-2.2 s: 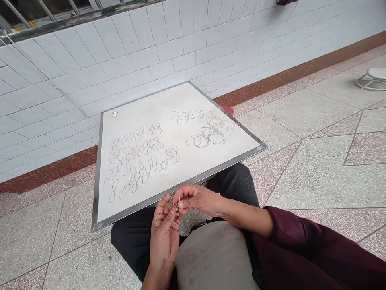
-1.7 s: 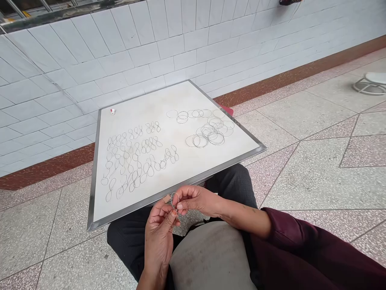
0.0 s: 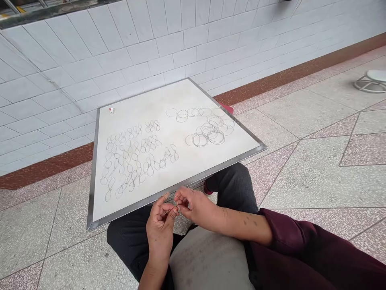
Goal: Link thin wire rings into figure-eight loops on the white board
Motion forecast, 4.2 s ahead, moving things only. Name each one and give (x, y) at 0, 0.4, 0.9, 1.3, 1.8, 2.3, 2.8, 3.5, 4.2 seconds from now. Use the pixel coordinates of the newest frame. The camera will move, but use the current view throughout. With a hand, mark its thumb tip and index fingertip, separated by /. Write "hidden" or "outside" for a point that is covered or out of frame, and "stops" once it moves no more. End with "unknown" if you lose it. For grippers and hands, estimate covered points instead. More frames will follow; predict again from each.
thin wire ring: (175, 204) (177, 207) (177, 205) (176, 205) (177, 206) (177, 208) (173, 210) (172, 213) (176, 212)
left hand: (176, 207)/(168, 195) (182, 212)/(170, 195) (180, 209)/(170, 195) (176, 208)/(172, 195) (174, 207)/(173, 196) (181, 212)/(175, 198) (178, 215)/(172, 198) stops
right hand: (181, 210)/(177, 204) (177, 211)/(177, 203) (176, 208)/(177, 204) (176, 208)/(176, 205) (176, 202)/(178, 205) (175, 203)/(178, 206) (178, 203)/(177, 208) (179, 217)/(178, 211) (179, 214)/(178, 211)

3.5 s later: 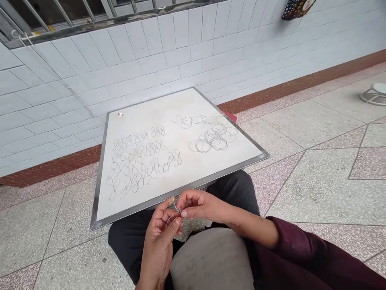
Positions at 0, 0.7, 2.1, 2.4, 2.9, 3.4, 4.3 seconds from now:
thin wire ring: (175, 213) (179, 212) (176, 204) (176, 203) (177, 206) (176, 204) (180, 204)
left hand: (180, 216)/(174, 199) (180, 215)/(175, 199) (178, 211)/(173, 204) (176, 209)/(170, 201) (176, 207)/(168, 197) (181, 209)/(174, 197) (183, 204)/(167, 193)
right hand: (181, 216)/(181, 211) (182, 213)/(180, 211) (181, 208)/(182, 210) (181, 210)/(182, 210) (181, 207)/(181, 209) (182, 210)/(178, 194) (183, 202)/(181, 193)

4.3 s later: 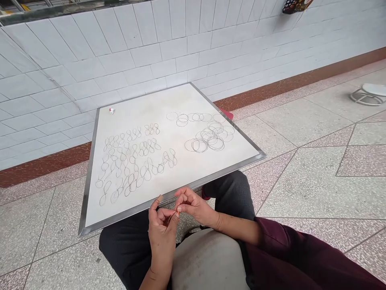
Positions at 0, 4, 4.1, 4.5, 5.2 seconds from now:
thin wire ring: (175, 210) hidden hidden (149, 174) (153, 176)
small thin tie strip: hidden (157, 125) (153, 138) (154, 173) (156, 175)
right hand: (178, 209)/(176, 198) (159, 127)/(160, 128) (155, 137)/(156, 139) (156, 175)/(154, 173) (162, 178)/(155, 178)

